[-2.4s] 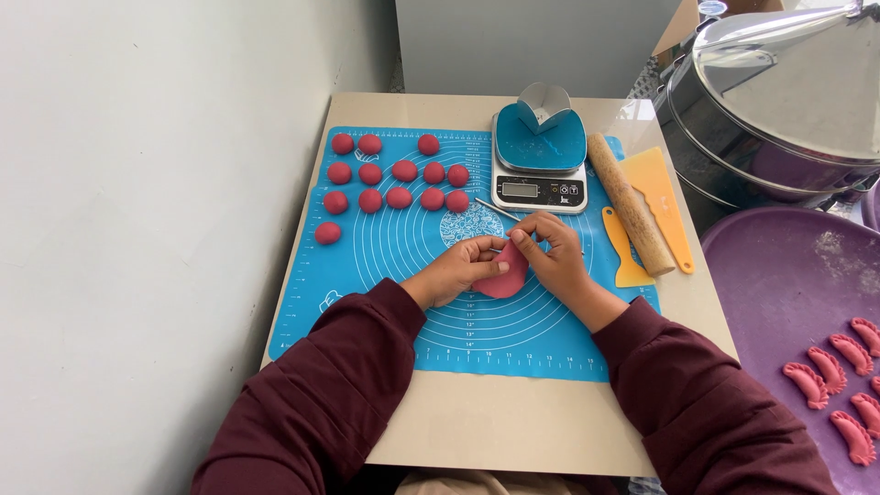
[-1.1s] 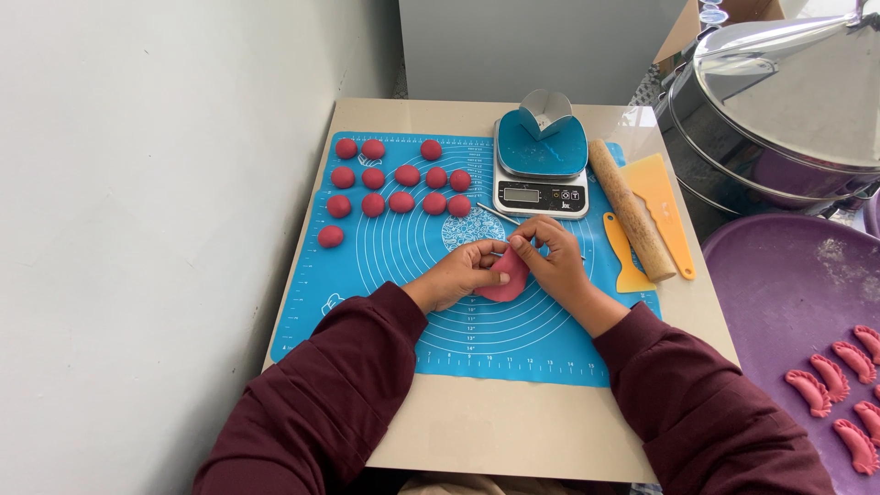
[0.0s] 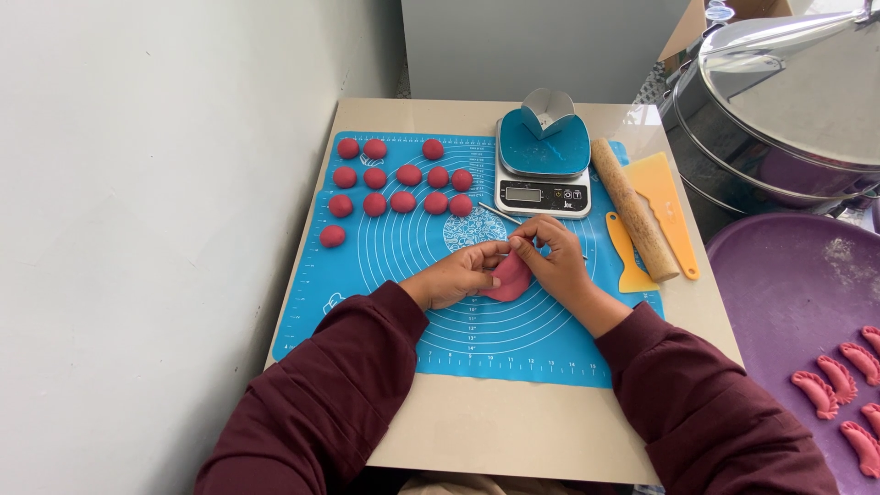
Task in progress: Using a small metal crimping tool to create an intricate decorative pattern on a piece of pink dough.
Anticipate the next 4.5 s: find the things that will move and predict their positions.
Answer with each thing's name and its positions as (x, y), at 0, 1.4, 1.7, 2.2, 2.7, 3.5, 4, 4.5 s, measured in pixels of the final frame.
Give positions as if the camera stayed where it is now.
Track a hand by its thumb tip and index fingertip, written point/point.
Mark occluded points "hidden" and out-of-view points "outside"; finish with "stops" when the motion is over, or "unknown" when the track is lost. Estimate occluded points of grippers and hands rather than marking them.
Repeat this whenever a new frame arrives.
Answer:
left hand: (497, 286)/(524, 245) (508, 274)/(518, 246) stops

